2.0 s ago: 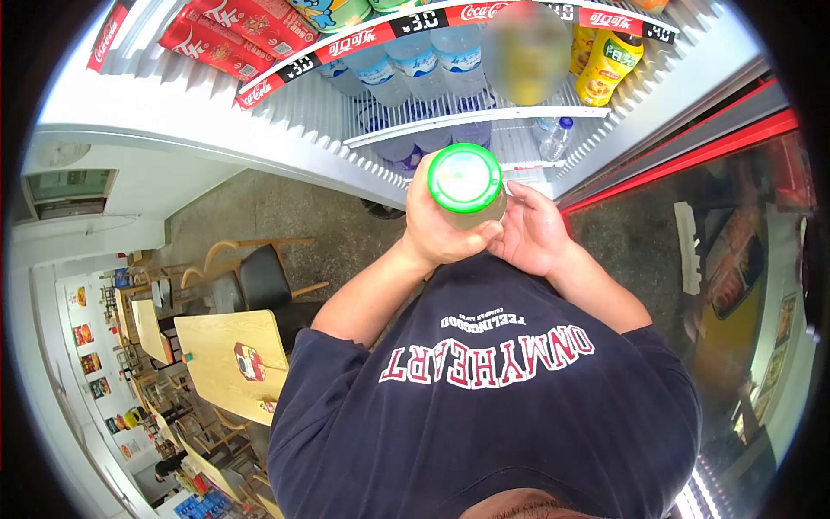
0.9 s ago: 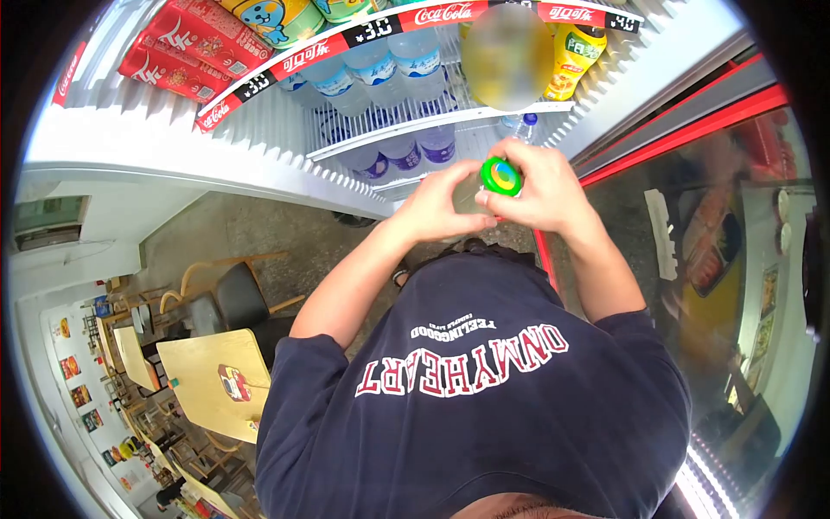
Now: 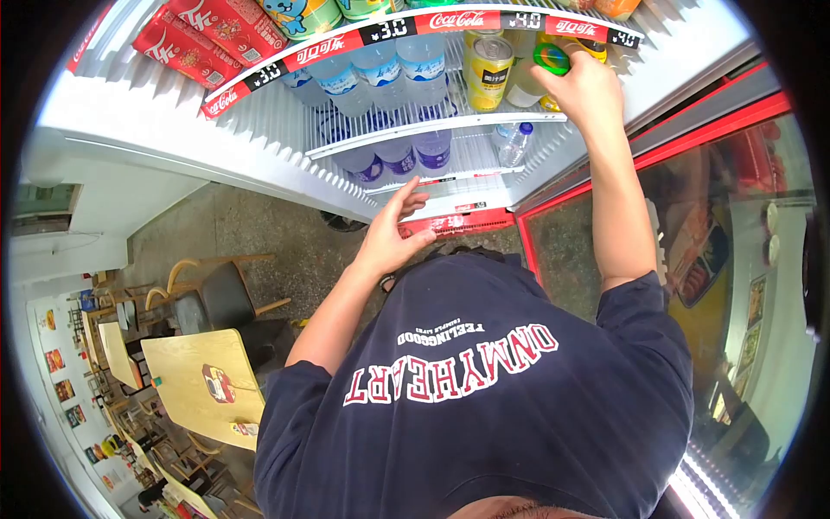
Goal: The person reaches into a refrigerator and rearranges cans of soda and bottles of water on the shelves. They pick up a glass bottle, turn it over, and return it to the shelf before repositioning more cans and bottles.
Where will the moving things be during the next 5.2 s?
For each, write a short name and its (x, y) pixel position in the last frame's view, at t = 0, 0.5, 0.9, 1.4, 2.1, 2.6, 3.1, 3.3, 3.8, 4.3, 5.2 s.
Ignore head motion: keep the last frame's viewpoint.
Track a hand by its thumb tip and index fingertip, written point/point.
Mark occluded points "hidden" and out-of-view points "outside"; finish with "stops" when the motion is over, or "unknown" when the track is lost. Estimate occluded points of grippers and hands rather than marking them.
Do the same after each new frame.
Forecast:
water bottle with blue label: (342, 84) (342, 84) (342, 84) (342, 84) (342, 84) (342, 84) (342, 84) (333, 81) (334, 85) (311, 100) (301, 98)
water bottle with blue label: (383, 74) (383, 74) (383, 74) (383, 74) (383, 74) (383, 74) (383, 74) (383, 74) (383, 74) (346, 79) (337, 82)
water bottle with blue label: (424, 67) (424, 67) (424, 67) (424, 67) (424, 67) (424, 67) (424, 67) (424, 67) (425, 69) (388, 75) (379, 74)
left hand: (432, 236)/(415, 178) (426, 242)/(407, 187) (427, 243)/(408, 190) (425, 233)/(406, 184) (367, 123)/(309, 100) (305, 56)/(282, 37) (304, 52)/(291, 37) (347, 75)/(301, 53) (351, 93)/(312, 83) (333, 105)/(278, 102) (340, 119)/(286, 110)
right hand: (531, 69)/(557, 50) (535, 61)/(558, 51) (532, 55)/(557, 40) (534, 56)/(545, 35) (452, 206)/(453, 175) (463, 218)/(464, 192) (464, 202)/(466, 176) (453, 177)/(456, 141) (402, 96)/(453, 60) (383, 95)/(411, 64) (381, 100)/(402, 66)

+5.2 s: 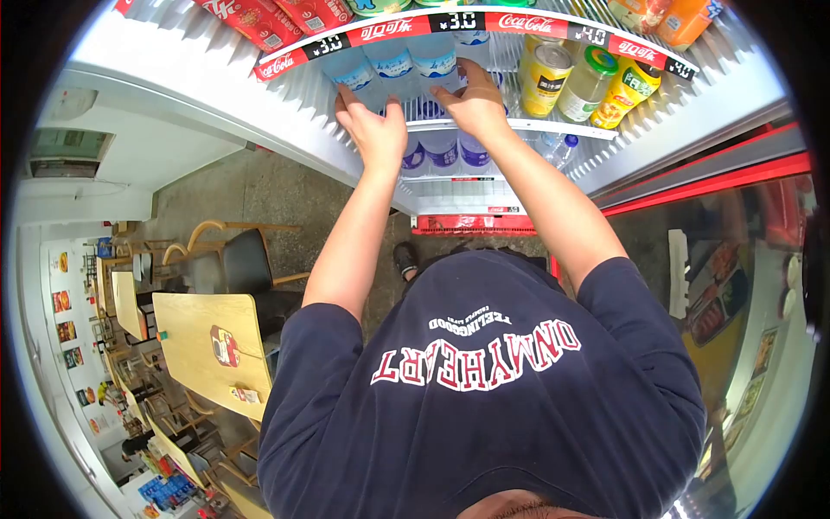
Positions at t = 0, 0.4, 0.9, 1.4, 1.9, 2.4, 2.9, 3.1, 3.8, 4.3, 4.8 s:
left hand: (392, 102)/(338, 85) (394, 109)/(350, 93) (418, 99)/(408, 95) (388, 84)/(390, 96) (393, 85)/(392, 101) unknown
right hand: (434, 90)/(459, 60) (434, 91)/(460, 60) (433, 93)/(460, 63) (445, 92)/(459, 61) (457, 88)/(464, 64) (455, 86)/(457, 70) (456, 85)/(458, 70) (456, 86)/(459, 71) (466, 91)/(474, 92) (462, 94)/(478, 99) (455, 100)/(476, 101)

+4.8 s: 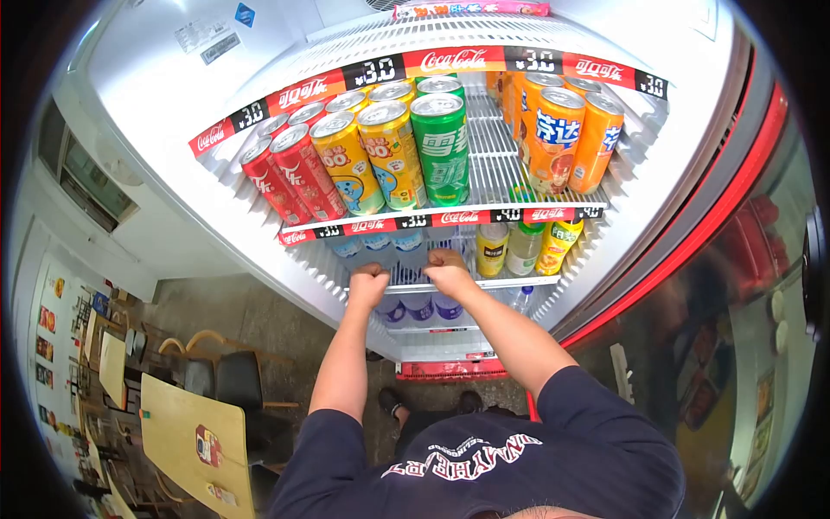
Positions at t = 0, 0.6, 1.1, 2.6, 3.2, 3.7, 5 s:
green Sprite can: (442, 151) (442, 151) (442, 151) (442, 151) (442, 151) (442, 151) (426, 300)
left hand: (385, 273)/(380, 279) (386, 274)/(382, 279) (387, 274)/(381, 280) (388, 275)/(383, 279) (389, 274)/(385, 278) (388, 275)/(384, 277) (381, 307)/(373, 309)
right hand: (423, 268)/(440, 268) (426, 269)/(441, 270) (426, 268)/(441, 269) (426, 266)/(441, 269) (428, 288)/(448, 287) (434, 194)/(451, 140) (423, 324)/(435, 275)

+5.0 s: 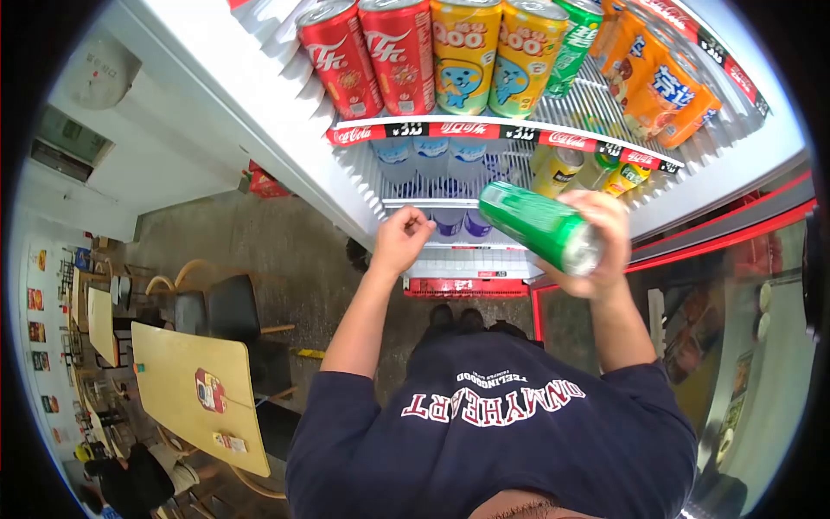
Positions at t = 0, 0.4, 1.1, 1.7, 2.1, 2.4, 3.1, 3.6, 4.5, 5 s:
green Sprite can: (538, 227) (450, 184) (497, 158) (501, 157) (501, 157) (501, 157) hidden hidden hidden hidden
green Sprite can: (573, 49) (573, 49) (573, 49) (569, 64) (641, 95) (550, 242) (506, 167) (496, 168) (507, 174) (507, 174)
left hand: (434, 224)/(423, 225) (429, 237)/(409, 202) (442, 238)/(434, 202) (467, 247)/(469, 221) (455, 263)/(456, 238) (445, 268)/(446, 245) (444, 278)/(447, 255) (451, 280)/(453, 257) (466, 272)/(470, 245) (454, 285)/(457, 257)
right hand: (537, 255)/(582, 206) (450, 209)/(461, 165) (496, 152)/(513, 125) (582, 48)/outside (645, 105)/(696, 89) (550, 268)/(587, 200) (500, 172)/(528, 138) (492, 185)/(519, 153) (592, 61)/(613, 29) (580, 32)/(624, 16)

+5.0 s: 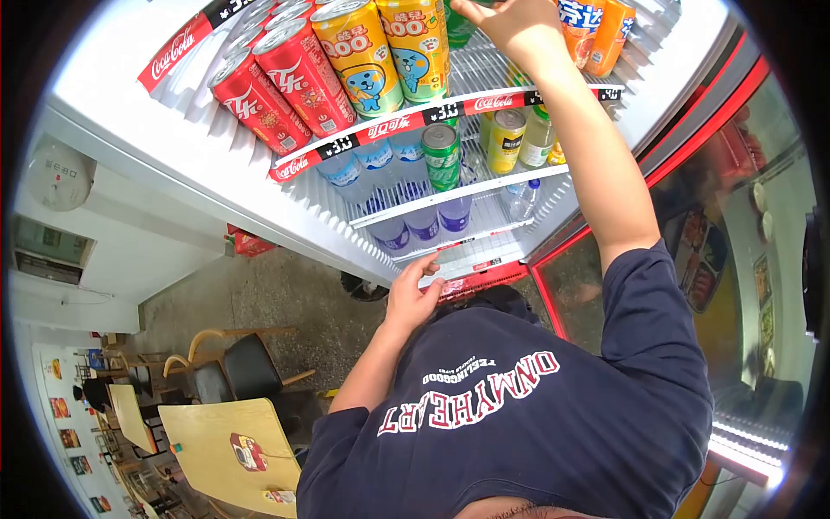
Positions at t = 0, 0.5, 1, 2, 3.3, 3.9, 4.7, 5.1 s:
green Sprite can: (462, 23) (553, 166) (510, 162) (481, 144) (473, 126) stops
green Sprite can: hidden hidden hidden hidden hidden outside (468, 16) (572, 149)
left hand: (439, 282)/(434, 254) (434, 286)/(427, 260) (463, 214)/(427, 174) (474, 203)/(436, 167) (473, 209)/(437, 171) (472, 209)/(433, 170) (449, 264)/(412, 225) (440, 271)/(416, 235)
right hand: outside (564, 193)/(589, 116) (512, 169)/(520, 131) (480, 137)/(482, 110) (482, 106)/(485, 96) outside (467, 2)/outside (609, 185)/(635, 103)

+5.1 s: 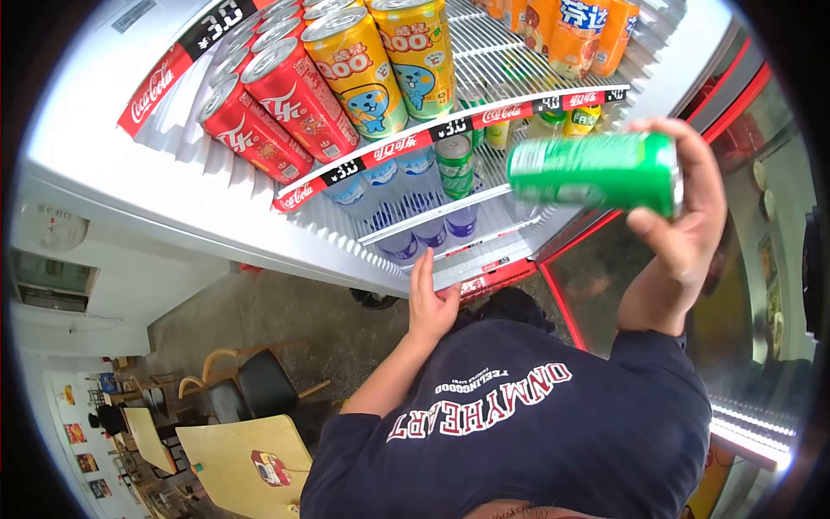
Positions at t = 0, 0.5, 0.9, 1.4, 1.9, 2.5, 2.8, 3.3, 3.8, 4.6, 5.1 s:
green Sprite can: (594, 173) (491, 146) (485, 149) (495, 137) (495, 137) (495, 137) (495, 137) hidden hidden hidden hidden
left hand: (454, 284)/(428, 250) (473, 283)/(452, 248) (472, 284)/(451, 251) (458, 257)/(433, 222) (368, 198)/(300, 170) (342, 127)/(283, 92) (337, 130)/(284, 95) (337, 142)/(291, 111) (332, 141)/(292, 108) (396, 87)/(374, 23) (462, 38)/outside
right hand: (633, 213)/(657, 122) (494, 156)/(507, 124) (486, 146)/(492, 118) (517, 162)/(514, 147) (463, 88)/(473, 20) (449, 102)/(464, 33) (448, 103)/(457, 42) (453, 107)/(457, 53) (452, 107)/(457, 56) (453, 106)/(461, 57) (459, 106)/(465, 59)

